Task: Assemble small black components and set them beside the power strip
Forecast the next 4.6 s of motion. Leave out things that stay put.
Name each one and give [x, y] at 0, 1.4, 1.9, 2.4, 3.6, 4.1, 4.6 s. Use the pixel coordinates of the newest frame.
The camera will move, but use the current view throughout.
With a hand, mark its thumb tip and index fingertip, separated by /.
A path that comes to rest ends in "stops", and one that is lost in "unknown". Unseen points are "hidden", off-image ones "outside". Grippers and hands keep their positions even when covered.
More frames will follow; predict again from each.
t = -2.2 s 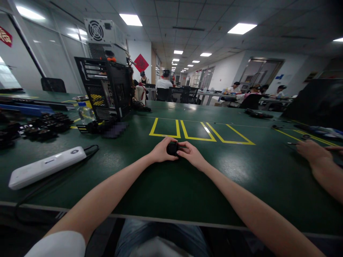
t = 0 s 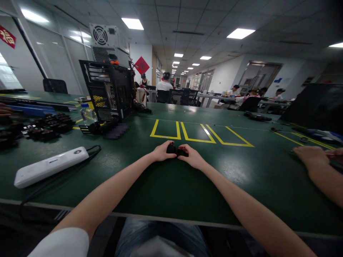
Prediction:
small round black component: [174, 150] [121, 181] [65, 191] [66, 188] [173, 147] stops
left hand: [176, 156]/[176, 143] [126, 186]/[130, 174] [73, 191]/[81, 177] [74, 191]/[81, 172] [178, 155]/[177, 140] [180, 158]/[181, 140] [179, 158]/[181, 142]
right hand: [179, 158]/[179, 148] [179, 161]/[176, 154] [179, 163]/[175, 158] [178, 163]/[175, 159] [180, 149]/[178, 146] [181, 149]/[181, 145] [181, 149]/[179, 143]

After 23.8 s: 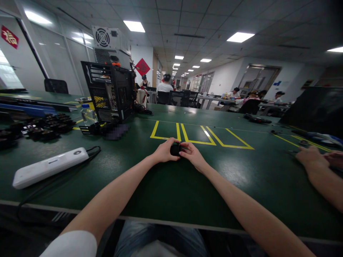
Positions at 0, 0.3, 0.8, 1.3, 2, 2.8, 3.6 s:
small round black component: [175, 149] [176, 149] [176, 149] [176, 149] [176, 149] [175, 149] [185, 158]
left hand: [179, 158]/[180, 143] [179, 158]/[180, 143] [179, 158]/[180, 143] [179, 158]/[180, 143] [179, 158]/[180, 143] [178, 153]/[176, 143] [186, 168]/[192, 152]
right hand: [181, 153]/[181, 145] [181, 155]/[181, 146] [181, 154]/[181, 145] [181, 156]/[183, 147] [181, 155]/[181, 146] [179, 158]/[180, 148] [190, 167]/[186, 144]

